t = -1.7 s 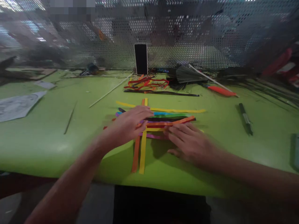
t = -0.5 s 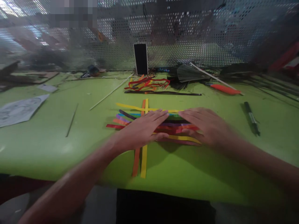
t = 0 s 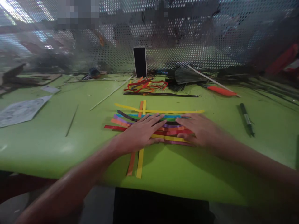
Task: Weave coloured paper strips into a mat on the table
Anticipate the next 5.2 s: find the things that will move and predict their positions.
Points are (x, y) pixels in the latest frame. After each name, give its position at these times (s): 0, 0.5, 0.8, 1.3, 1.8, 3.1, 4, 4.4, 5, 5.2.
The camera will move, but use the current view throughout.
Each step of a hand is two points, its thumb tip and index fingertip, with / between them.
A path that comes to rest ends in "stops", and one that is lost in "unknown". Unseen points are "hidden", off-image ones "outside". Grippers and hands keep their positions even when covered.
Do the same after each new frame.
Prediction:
long black paper strip: (161, 95) (161, 95) (161, 95) (161, 95) (159, 95) (157, 82) (189, 185) (166, 189) (166, 156) (169, 161)
orange utility knife: (221, 91) (221, 91) (221, 91) (221, 91) (221, 91) (221, 91) (221, 91) (221, 91) (217, 86) (226, 80)
left hand: (166, 141)/(167, 121) (137, 111)/(141, 108) (141, 111)/(144, 108) (139, 114)/(142, 113) (134, 102)/(138, 100) (126, 89)/(128, 80) (186, 211)/(183, 213) (181, 192)/(185, 191) (183, 169)/(191, 168) (186, 173)/(190, 172)
right hand: (178, 133)/(175, 121) (190, 120)/(183, 112) (175, 111)/(172, 110) (150, 115)/(153, 115) (166, 99)/(164, 96) (164, 83)/(160, 84) (200, 184)/(198, 181) (223, 157)/(216, 156) (210, 89)/(213, 83) (217, 85)/(219, 79)

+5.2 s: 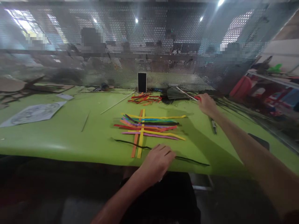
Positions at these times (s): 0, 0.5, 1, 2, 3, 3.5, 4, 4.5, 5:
long black paper strip: (160, 152) (156, 151) (155, 150) (154, 149) (156, 146) stops
orange utility knife: (199, 98) (196, 114) (199, 116) (190, 137) (187, 137) stops
left hand: (171, 158)/(174, 158) (170, 157)/(174, 155) (164, 155)/(169, 153) (158, 152)/(168, 150) (169, 154)/(171, 154) stops
right hand: (193, 101)/(195, 97) (191, 113)/(192, 116) (192, 114)/(194, 119) (187, 146)/(176, 150) (183, 149)/(174, 152) (184, 149)/(174, 151) stops

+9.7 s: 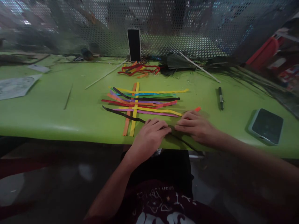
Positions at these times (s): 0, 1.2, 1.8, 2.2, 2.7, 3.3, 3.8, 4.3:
long black paper strip: (152, 125) (152, 125) (152, 125) (151, 124) (151, 124) (150, 125) (151, 125) (146, 124)
orange utility knife: (190, 114) (190, 114) (194, 114) (195, 113) (196, 114) (195, 115) (196, 114) (206, 113)
right hand: (185, 126)/(172, 130) (184, 127)/(172, 131) (186, 125)/(173, 128) (189, 125)/(174, 127) (187, 127)/(175, 127) (184, 129)/(174, 129) (190, 126)/(177, 127) (189, 146)/(184, 135)

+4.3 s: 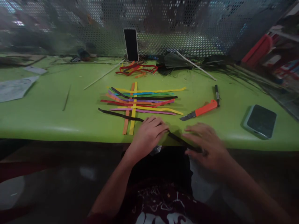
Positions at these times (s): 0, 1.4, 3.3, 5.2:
long black paper strip: (145, 122) (135, 119) hidden (188, 136)
short black paper strip: (187, 144) (235, 96) (188, 71) (188, 71)
left hand: (168, 129)/(169, 129) (166, 128)/(170, 125) (127, 127)/(132, 122) (128, 118)/(134, 112)
right hand: (188, 142)/(182, 131) (248, 93)/(254, 95) unknown

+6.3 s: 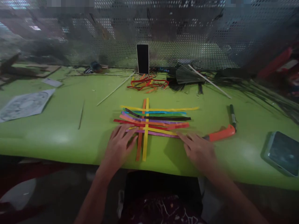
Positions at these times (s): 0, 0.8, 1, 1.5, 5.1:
left hand: (135, 136)/(139, 128) (134, 138)/(139, 132) (134, 138)/(140, 132) (134, 138)/(139, 131) (137, 179)/(141, 172)
right hand: (187, 140)/(176, 132) (189, 138)/(175, 132) (187, 137)/(174, 132) (187, 138)/(170, 131) (190, 159)/(184, 146)

